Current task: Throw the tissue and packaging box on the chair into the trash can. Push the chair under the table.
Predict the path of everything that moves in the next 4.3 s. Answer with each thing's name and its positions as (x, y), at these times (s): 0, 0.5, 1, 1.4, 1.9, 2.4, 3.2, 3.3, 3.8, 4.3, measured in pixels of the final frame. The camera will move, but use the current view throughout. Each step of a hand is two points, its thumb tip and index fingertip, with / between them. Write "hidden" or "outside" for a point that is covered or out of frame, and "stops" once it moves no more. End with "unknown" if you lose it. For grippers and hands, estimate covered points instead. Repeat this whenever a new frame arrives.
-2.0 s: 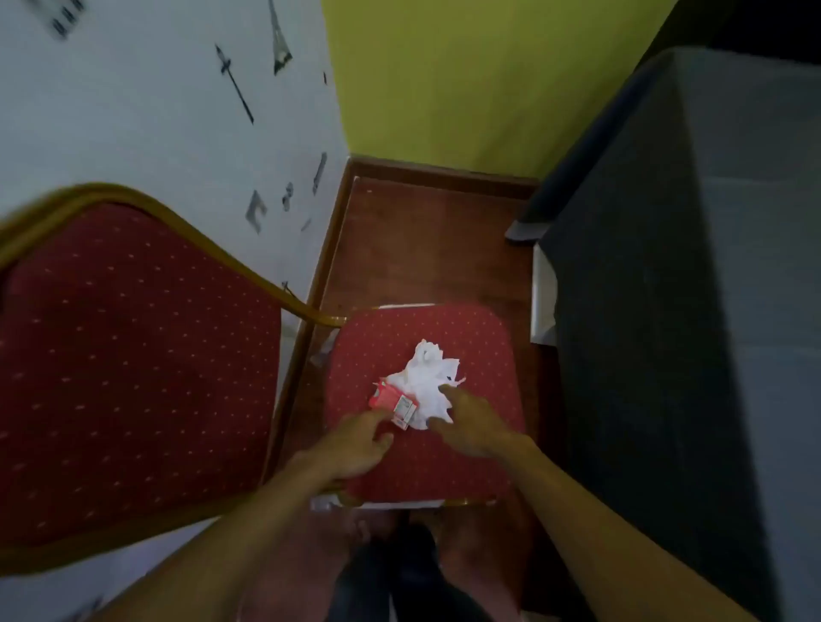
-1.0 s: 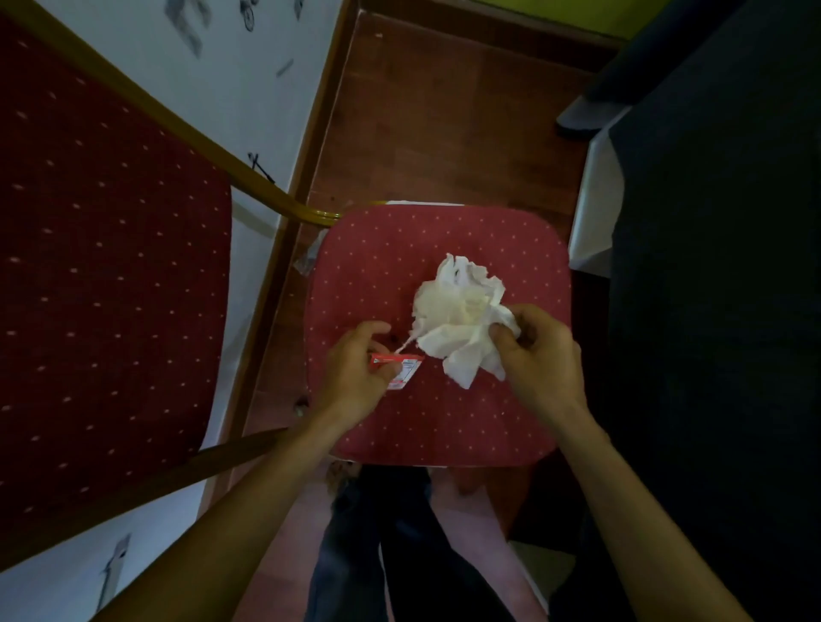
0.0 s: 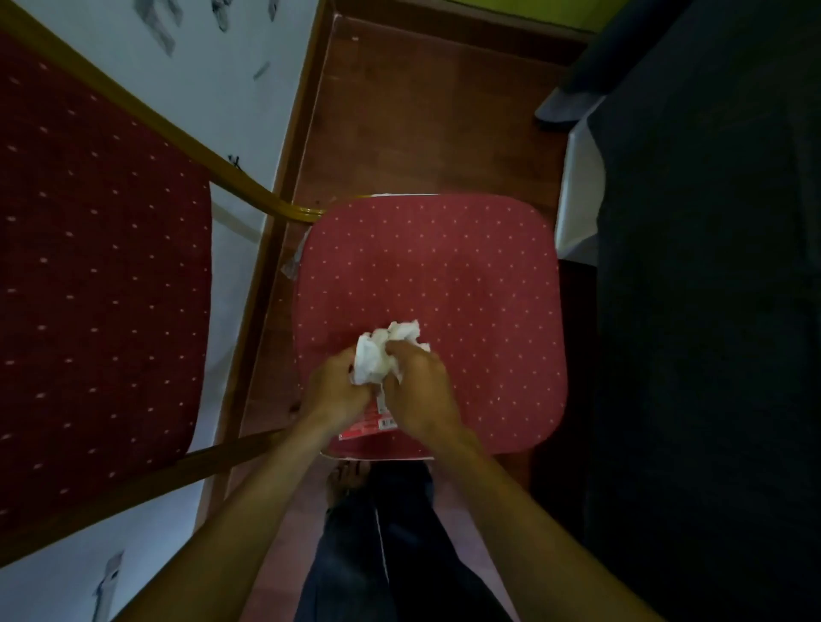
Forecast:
crumpled white tissues: (385, 350) (644, 422) outside outside outside outside outside outside hidden hidden
small red packaging box: (368, 421) (572, 503) outside outside hidden hidden hidden hidden hidden hidden
left hand: (380, 374)/(385, 347) (612, 444)/(662, 429) unknown
right hand: (395, 375)/(383, 356) (627, 458)/(645, 416) unknown

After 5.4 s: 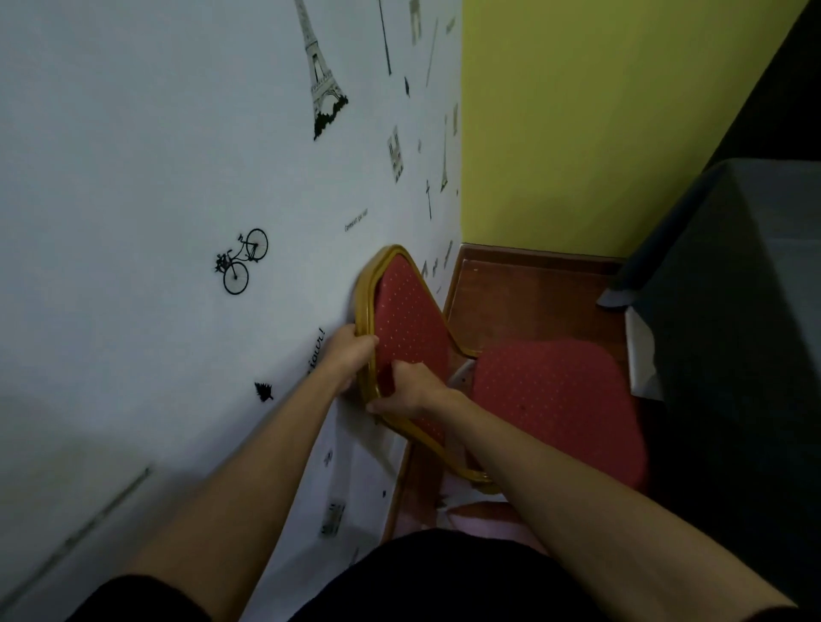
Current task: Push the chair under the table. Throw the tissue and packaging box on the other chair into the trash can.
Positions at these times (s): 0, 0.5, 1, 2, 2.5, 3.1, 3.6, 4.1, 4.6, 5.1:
red chair with gold frame: (488, 385) (491, 390) (546, 390) (666, 387) (675, 372) (669, 366) (662, 369) (637, 366) stops
left hand: (378, 342)/(382, 340) (395, 360)/(410, 338) (474, 363)/(484, 347) (696, 358)/(678, 353) (732, 345)/(724, 341) (731, 342)/(722, 339) (746, 329)/(700, 337) outside outside outside
right hand: (369, 409)/(390, 388) (373, 407)/(417, 353) (447, 402)/(493, 372) (660, 414)/(682, 375) (702, 406)/(718, 373) (702, 406)/(719, 374) (730, 441)/(728, 429) outside outside unknown

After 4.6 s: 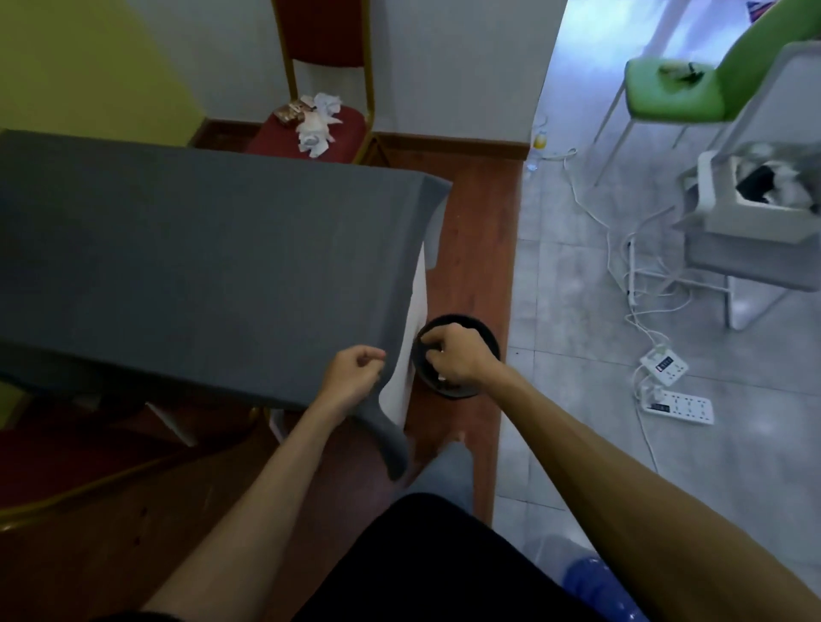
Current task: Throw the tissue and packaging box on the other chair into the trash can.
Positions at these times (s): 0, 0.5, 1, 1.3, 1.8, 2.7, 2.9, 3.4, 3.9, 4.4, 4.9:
stained crumpled tissue: (314, 133) (314, 133) (314, 133) (314, 133) (314, 133) (314, 133) (314, 133) (312, 127) (322, 144) (322, 145) (338, 144)
small white tissue: (327, 105) (327, 105) (327, 105) (327, 105) (327, 105) (327, 105) (327, 105) (329, 113) (306, 108) (323, 129) (342, 131)
brown snack box: (291, 112) (291, 112) (291, 112) (291, 112) (291, 112) (291, 112) (291, 112) (291, 112) (288, 116) (305, 138) (324, 131)
left hand: (378, 361)/(386, 356) (469, 258)/(469, 256) (520, 233)/(518, 234) (539, 203)/(534, 205) (489, 127)/(482, 129) (345, 108)/(342, 113) (333, 116)/(330, 122) (323, 112)/(301, 127) (320, 137)/(315, 140) (320, 138)/(314, 140) (340, 135)/(337, 136)
right hand: (435, 351)/(426, 338) (512, 247)/(500, 245) (559, 220)/(544, 220) (568, 183)/(554, 186) (517, 114)/(502, 113) (360, 96)/(353, 100) (339, 92)/(332, 94) (337, 118)/(338, 119) (295, 96)/(294, 98) (316, 125)/(312, 118) (338, 121)/(336, 120)

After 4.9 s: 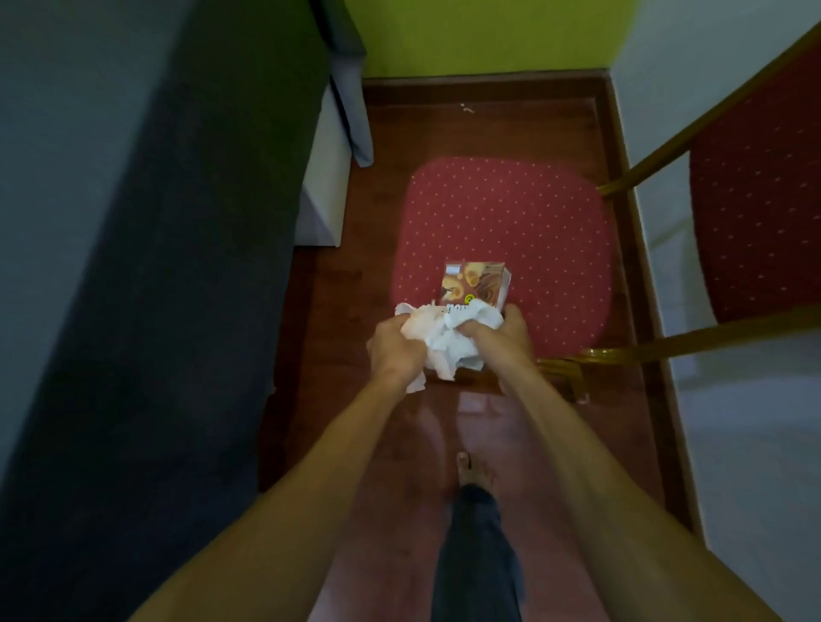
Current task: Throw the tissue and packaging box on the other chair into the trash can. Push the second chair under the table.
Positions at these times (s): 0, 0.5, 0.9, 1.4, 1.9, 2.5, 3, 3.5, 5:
stained crumpled tissue: (421, 333) (200, 544) outside outside outside outside stops
small white tissue: (459, 333) (224, 596) outside outside outside hidden hidden hidden hidden
brown snack box: (475, 289) (231, 492) outside outside (128, 590) (147, 609) (147, 609) hidden hidden
left hand: (417, 341)/(426, 329) outside/(136, 602) outside outside outside outside outside outside outside
right hand: (460, 324)/(482, 313) outside/(197, 577) outside outside outside/(92, 606) outside outside outside outside

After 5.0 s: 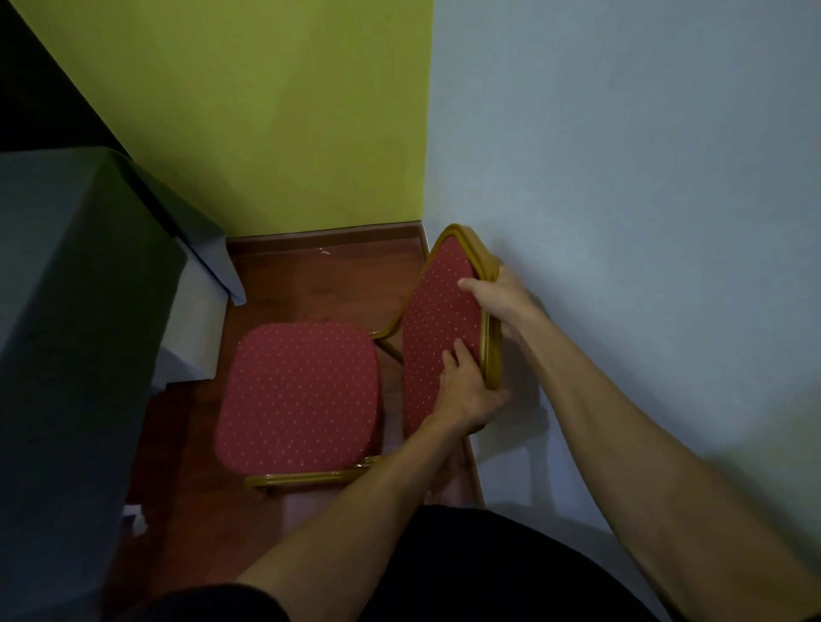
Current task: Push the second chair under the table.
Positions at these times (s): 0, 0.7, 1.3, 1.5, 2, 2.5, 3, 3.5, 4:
red chair with gold frame: (366, 385) (264, 383) (201, 405) (183, 414) (106, 412) (91, 411) (82, 401) (64, 388) (57, 389)
left hand: (516, 390)/(454, 337) (359, 398)/(319, 350) (307, 439)/(271, 375) (292, 447)/(258, 381) (154, 444)/(142, 377) (141, 440)/(131, 376) (116, 458)/(111, 375) (85, 460)/(82, 378) (78, 461)/(74, 375)
right hand: (457, 280)/(473, 273) (316, 306)/(330, 299) (280, 344)/(280, 335) (265, 350)/(269, 341) (136, 347)/(159, 340) (120, 346)/(148, 334) (96, 356)/(119, 346) (63, 360)/(98, 351) (49, 361)/(88, 346)

